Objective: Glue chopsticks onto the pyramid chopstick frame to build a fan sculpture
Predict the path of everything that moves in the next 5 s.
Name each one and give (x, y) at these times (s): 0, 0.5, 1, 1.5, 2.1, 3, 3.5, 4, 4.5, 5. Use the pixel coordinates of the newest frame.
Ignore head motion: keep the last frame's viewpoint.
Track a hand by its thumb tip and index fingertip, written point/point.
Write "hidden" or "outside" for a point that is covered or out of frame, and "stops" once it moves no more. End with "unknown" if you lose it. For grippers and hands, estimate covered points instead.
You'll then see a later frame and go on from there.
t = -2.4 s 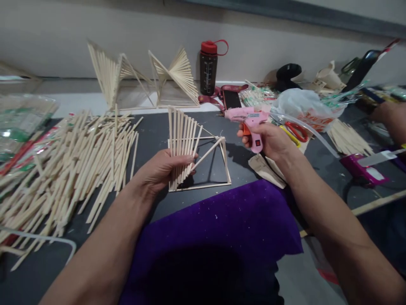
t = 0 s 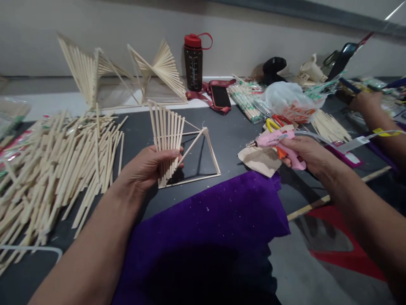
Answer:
pink hot glue gun: (280, 141) (276, 157) stops
left hand: (182, 155)/(182, 151) (182, 157)/(183, 154) (180, 158)/(180, 156) (180, 157)/(181, 156) (180, 157)/(180, 156) (180, 157)/(181, 156) (180, 157)/(181, 156) (180, 157)/(181, 156) (178, 158)/(183, 156) (179, 164)/(182, 157)
right hand: (279, 141)/(278, 149) (272, 153)/(285, 155) unknown

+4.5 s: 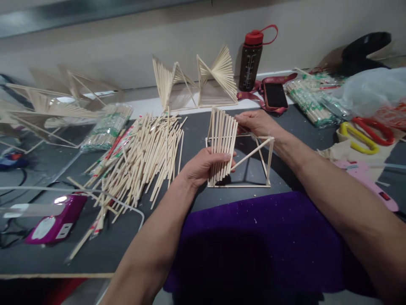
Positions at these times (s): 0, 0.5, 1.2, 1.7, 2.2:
left hand: (233, 159)/(235, 157) (234, 165)/(235, 158) (237, 167)/(238, 161) stops

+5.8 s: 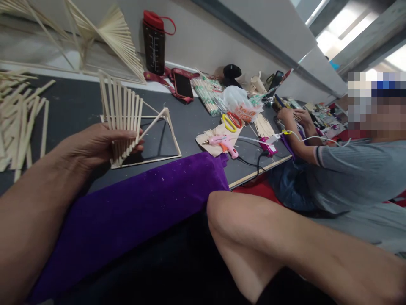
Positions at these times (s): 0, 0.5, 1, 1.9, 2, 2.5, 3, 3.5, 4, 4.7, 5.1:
pyramid chopstick frame with partial fan: (135, 127) (137, 128) (135, 132) (131, 132) (130, 131) (132, 131) (133, 132) (132, 132) (123, 130) stops

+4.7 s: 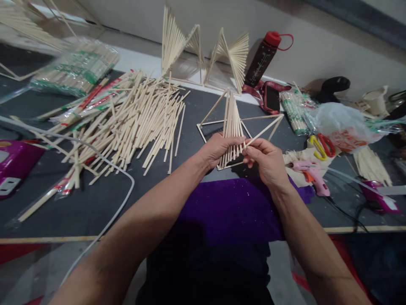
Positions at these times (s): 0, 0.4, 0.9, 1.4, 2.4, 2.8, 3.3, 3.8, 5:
pink hot glue gun: (311, 173) (311, 173) (311, 173) (311, 173) (311, 173) (311, 173) (314, 170) (323, 149) (287, 161)
pyramid chopstick frame with partial fan: (236, 132) (236, 132) (236, 132) (236, 132) (237, 130) (237, 129) (237, 131) (236, 130) (228, 128)
left hand: (248, 141)/(246, 142) (249, 142)/(245, 143) (249, 142)/(244, 142) (249, 142)/(244, 142) (247, 139)/(244, 136) (247, 140)/(246, 136) (246, 139)/(246, 137) (246, 138)/(243, 135) (244, 133)/(240, 135)
right hand: (247, 148)/(245, 145) (246, 149)/(245, 145) (245, 151)/(245, 145) (247, 150)/(245, 144) (247, 147)/(246, 143) (247, 145)/(245, 141) (323, 179)/(322, 176) (331, 165)/(328, 159) (276, 176)/(279, 162)

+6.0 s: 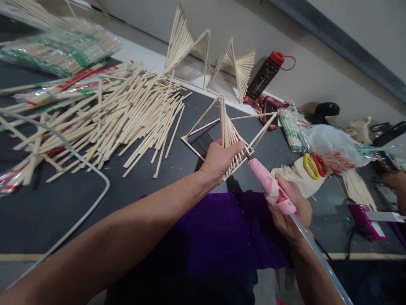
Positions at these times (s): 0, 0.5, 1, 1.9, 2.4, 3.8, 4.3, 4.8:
pink hot glue gun: (272, 186) (272, 186) (272, 185) (273, 186) (272, 184) (320, 165) (320, 152) (324, 147)
pyramid chopstick frame with partial fan: (229, 138) (229, 138) (230, 138) (229, 138) (230, 137) (236, 132) stops
brown paper scrap: (297, 178) (297, 178) (297, 178) (297, 178) (297, 178) (297, 178) (309, 171) (317, 170)
right hand: (268, 196)/(277, 176) (270, 195)/(278, 174) (270, 194)/(278, 172) (271, 198)/(277, 175) (269, 195)/(274, 174) (310, 169)/(310, 169) (312, 156)/(312, 157) (314, 151)/(315, 152)

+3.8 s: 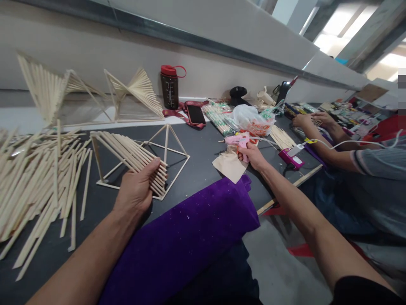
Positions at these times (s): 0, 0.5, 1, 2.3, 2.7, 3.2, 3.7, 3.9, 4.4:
pink hot glue gun: (240, 142) (239, 132) (238, 128) (248, 142) (242, 146) (230, 154) stops
brown paper scrap: (230, 165) (236, 151) (240, 148) (236, 160) stops
right hand: (237, 149)/(239, 148) (237, 137)/(239, 137) (235, 133)/(238, 132) (252, 145)/(253, 146) (220, 146)/(218, 145) (166, 167)/(169, 169) (164, 170)/(168, 170) stops

